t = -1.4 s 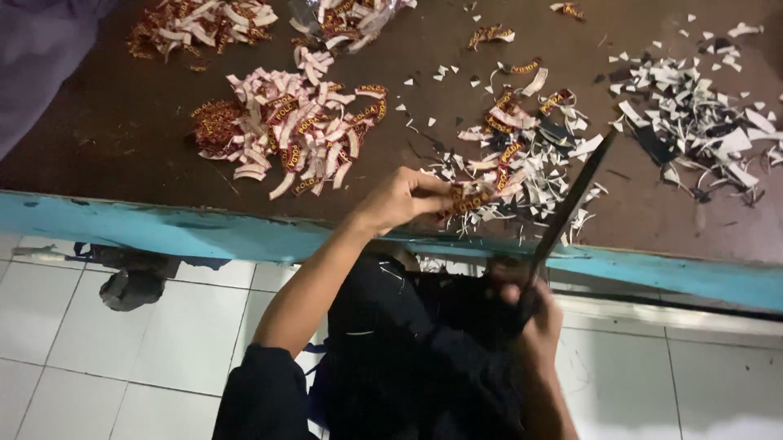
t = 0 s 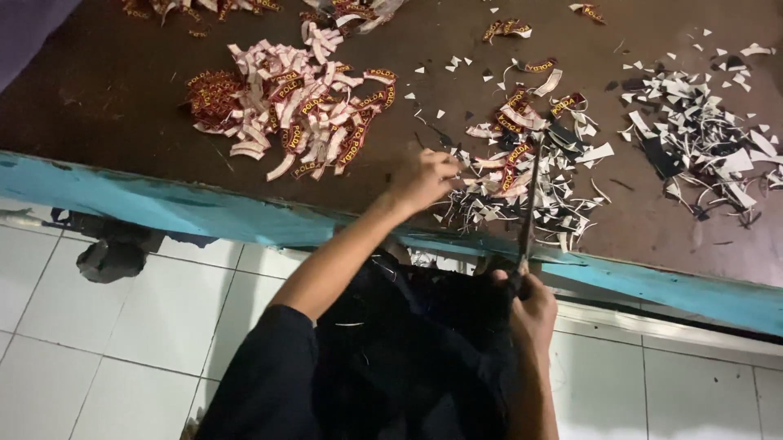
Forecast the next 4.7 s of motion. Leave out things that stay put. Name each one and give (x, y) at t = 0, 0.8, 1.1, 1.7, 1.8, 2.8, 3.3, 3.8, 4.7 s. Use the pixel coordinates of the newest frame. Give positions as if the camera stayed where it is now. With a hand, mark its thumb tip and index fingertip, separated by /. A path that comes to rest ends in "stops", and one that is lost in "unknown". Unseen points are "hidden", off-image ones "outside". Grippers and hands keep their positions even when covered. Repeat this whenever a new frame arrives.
curved maroon lettered patch: hidden (466, 160) (469, 157) (493, 158) (489, 151) (441, 217) hidden hidden hidden
curved maroon lettered patch: (515, 154) (515, 154) (515, 154) (515, 154) (515, 154) (515, 154) (515, 154) (515, 154) (501, 137)
left hand: (463, 184)/(459, 178) (450, 168)/(456, 161) (463, 169)/(457, 162) (482, 159)/(475, 163) (484, 159)/(474, 164) (457, 208)/(453, 199) (437, 176)/(440, 175) (381, 146)/(346, 104) (503, 139)/(499, 131)

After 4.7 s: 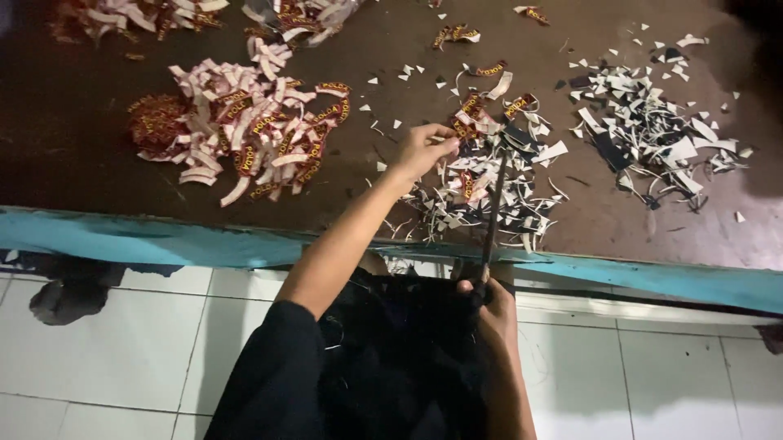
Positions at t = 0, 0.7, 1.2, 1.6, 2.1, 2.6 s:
large dark scissors: (493, 226) (560, 159) (616, 214) (599, 199) (521, 160) (502, 139)
curved maroon lettered patch: (455, 142) (455, 227) (503, 243) (491, 249) (444, 227) (431, 215)
curved maroon lettered patch: hidden hidden hidden (460, 163) (427, 178) (443, 197)
left hand: (457, 144)/(453, 136) (443, 229)/(442, 223) (484, 191)/(455, 191) (468, 165)/(467, 161) (432, 187)/(430, 153) (420, 219)/(440, 166)
right hand: (445, 280)/(458, 296) (459, 220)/(474, 230) (511, 240)/(520, 259) (502, 248)/(506, 257) (436, 221)/(454, 223) (432, 204)/(454, 208)

